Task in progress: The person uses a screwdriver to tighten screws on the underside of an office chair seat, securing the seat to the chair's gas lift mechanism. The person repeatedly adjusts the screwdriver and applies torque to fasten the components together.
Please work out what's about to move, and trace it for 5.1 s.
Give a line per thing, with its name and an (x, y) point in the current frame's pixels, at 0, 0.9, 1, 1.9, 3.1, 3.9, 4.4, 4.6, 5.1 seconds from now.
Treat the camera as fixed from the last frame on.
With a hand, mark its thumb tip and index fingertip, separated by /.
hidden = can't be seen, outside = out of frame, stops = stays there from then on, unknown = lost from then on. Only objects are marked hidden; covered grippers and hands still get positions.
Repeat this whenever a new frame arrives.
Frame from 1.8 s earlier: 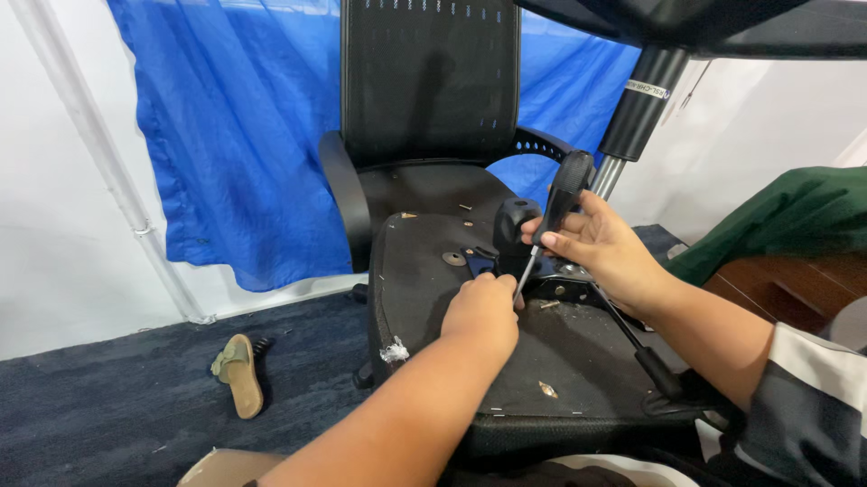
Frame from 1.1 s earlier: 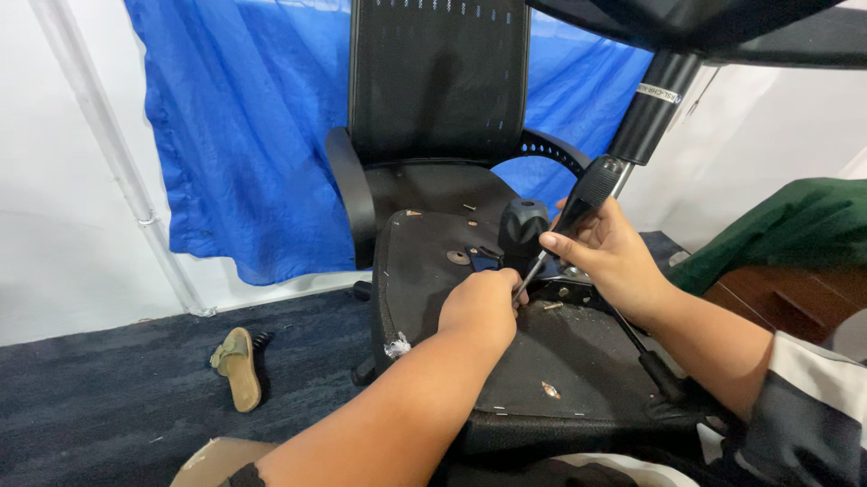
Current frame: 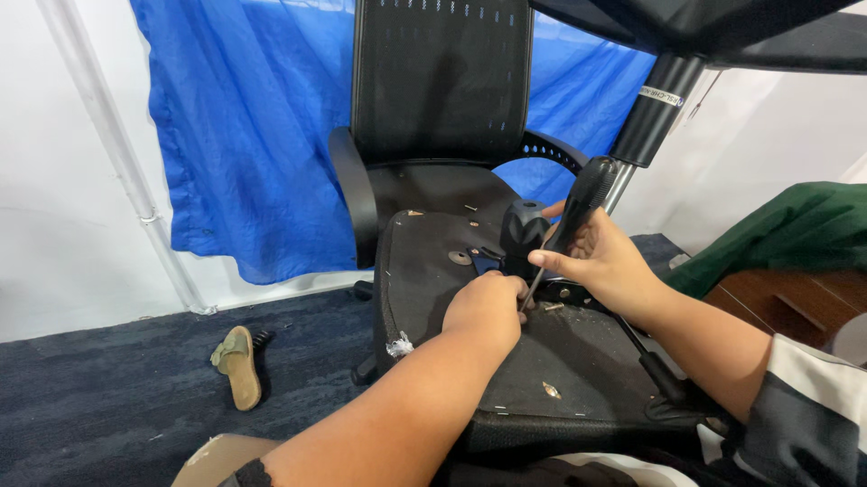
black-handled screwdriver: (570, 225) (559, 221) (566, 225) (567, 233) (571, 226) (563, 219) (520, 207) (518, 209) (553, 209)
left hand: (518, 317)/(527, 310) (523, 322)/(518, 311) (524, 323)/(521, 314) (523, 326)/(518, 314) (521, 319)/(517, 305) (506, 314)/(503, 294) (510, 313)/(504, 300) (508, 311)/(505, 300) (501, 305)/(492, 287)
right hand: (539, 257)/(548, 219) (549, 245)/(544, 226) (545, 248)/(545, 225) (548, 246)/(540, 232) (563, 230)/(553, 217) (556, 232)/(558, 206) (518, 205)/(516, 199) (507, 214)/(523, 196) (536, 215)/(600, 139)

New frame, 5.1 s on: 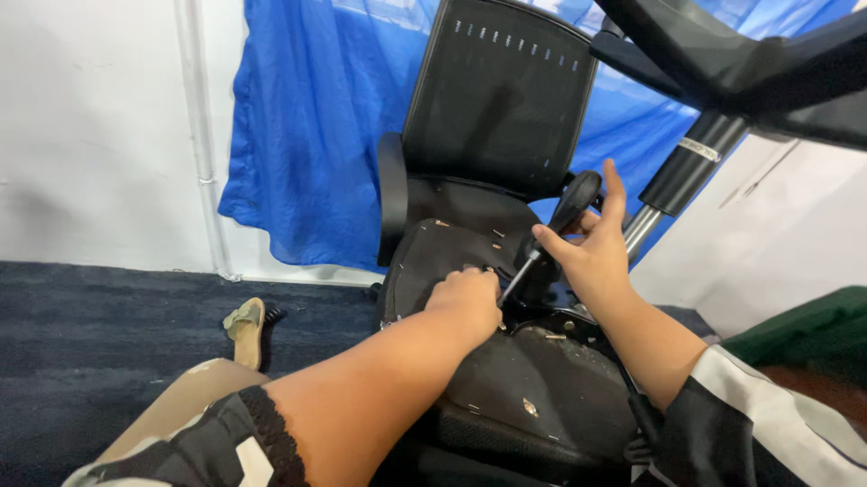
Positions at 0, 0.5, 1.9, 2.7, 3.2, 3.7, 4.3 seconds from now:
black-handled screwdriver: (558, 227) (549, 226) (525, 236) (546, 229) stops
left hand: (496, 316)/(492, 297) (686, 377)/(671, 349) (658, 393)/(621, 367) (669, 407)/(639, 391) (501, 328)/(500, 316) (506, 326)/(495, 316) (506, 331)/(505, 316)
right hand: (540, 231)/(613, 164) (529, 233)/(589, 162) (509, 235)/(572, 172) (551, 222)/(583, 169) (534, 227)/(589, 169) (536, 223)/(579, 165) (537, 219)/(578, 161)

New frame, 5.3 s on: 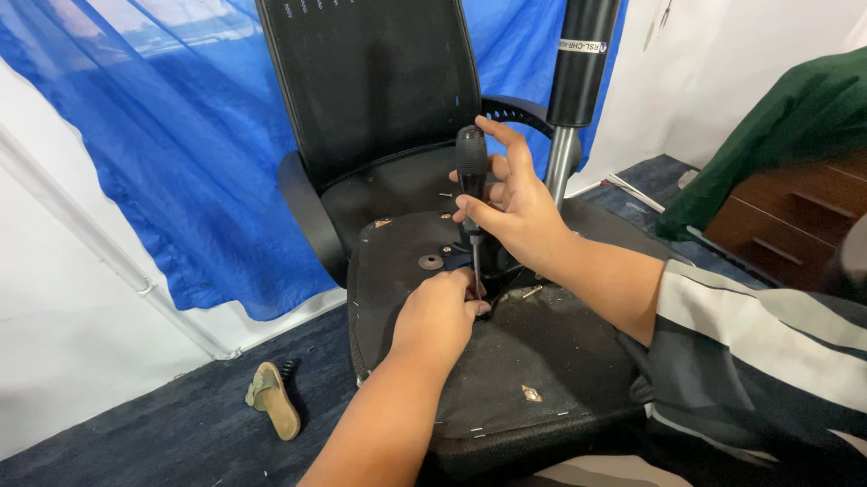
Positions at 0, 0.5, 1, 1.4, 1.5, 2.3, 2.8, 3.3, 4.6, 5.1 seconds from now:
black-handled screwdriver: (473, 196) (476, 197) (467, 201) (449, 203) stops
right hand: (464, 203)/(482, 122) (462, 206)/(488, 123) (450, 222)/(471, 171) (444, 220)/(451, 190) (451, 216)/(448, 187) (444, 239)/(461, 183) (458, 225)/(457, 186) (443, 241)/(465, 188) (444, 236)/(462, 204) (458, 226)/(455, 181)

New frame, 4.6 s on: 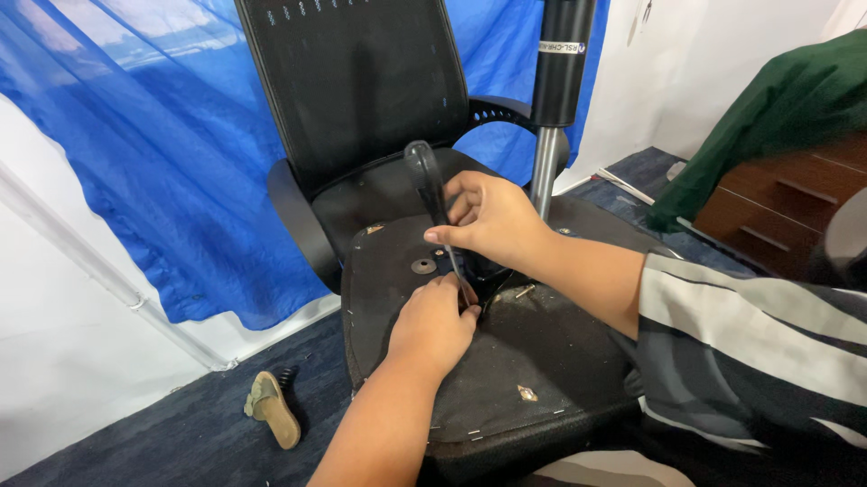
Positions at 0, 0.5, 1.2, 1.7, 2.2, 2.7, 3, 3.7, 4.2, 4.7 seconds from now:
black-handled screwdriver: (436, 208) (440, 207) (447, 202) (465, 198) (467, 194) (465, 198) (441, 209) (441, 206) (450, 198) (455, 195)
left hand: (476, 312)/(466, 304) (478, 308)/(465, 300) (477, 309)/(468, 297) (476, 307)/(466, 302) (476, 309)/(468, 298) (465, 279)/(466, 277) (452, 263)/(468, 259) (464, 280)/(458, 276) (477, 305)/(469, 295) (477, 306)/(469, 295)
right hand: (431, 240)/(446, 207) (443, 230)/(438, 184) (444, 230)/(449, 122) (445, 210)/(467, 121) (464, 194)/(475, 123) (448, 199)/(463, 144) (438, 216)/(446, 155) (438, 228)/(439, 161) (441, 219)/(460, 151) (445, 206)/(454, 152)

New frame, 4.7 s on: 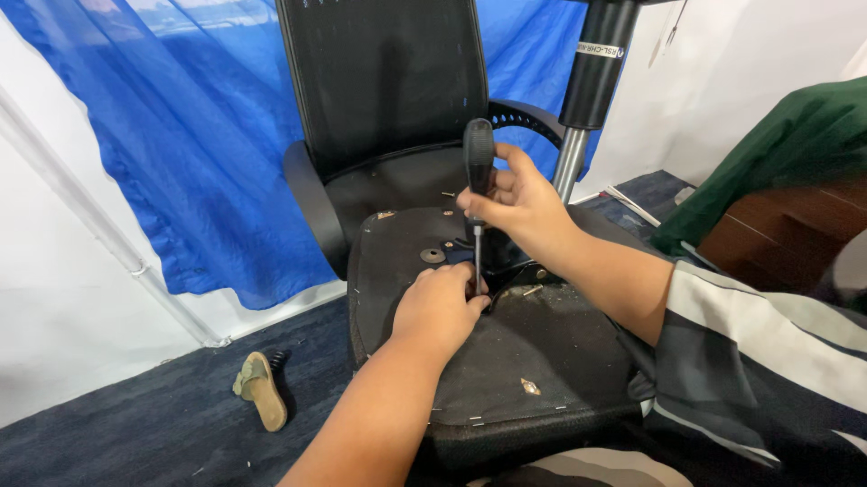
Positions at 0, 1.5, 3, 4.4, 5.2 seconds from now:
left hand: (488, 303)/(480, 291) (488, 295)/(478, 291) (487, 248)/(487, 248) (482, 247)/(487, 244) (478, 258)/(488, 250)
right hand: (468, 200)/(482, 149) (464, 195)/(482, 147) (466, 202)/(465, 173) (468, 187)/(476, 163) (469, 184)/(475, 161)

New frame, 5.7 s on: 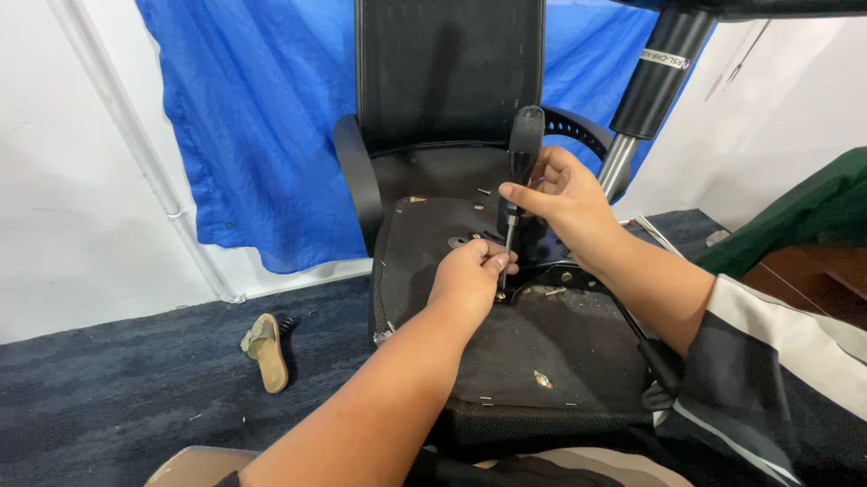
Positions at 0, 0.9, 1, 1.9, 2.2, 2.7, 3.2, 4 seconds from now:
right hand: (506, 189)/(515, 163) (511, 187)/(520, 157) (511, 188)/(520, 157) (509, 185)/(517, 157) (508, 185)/(516, 160) (514, 188)/(537, 141) (505, 197)/(522, 148) (504, 197)/(516, 153)

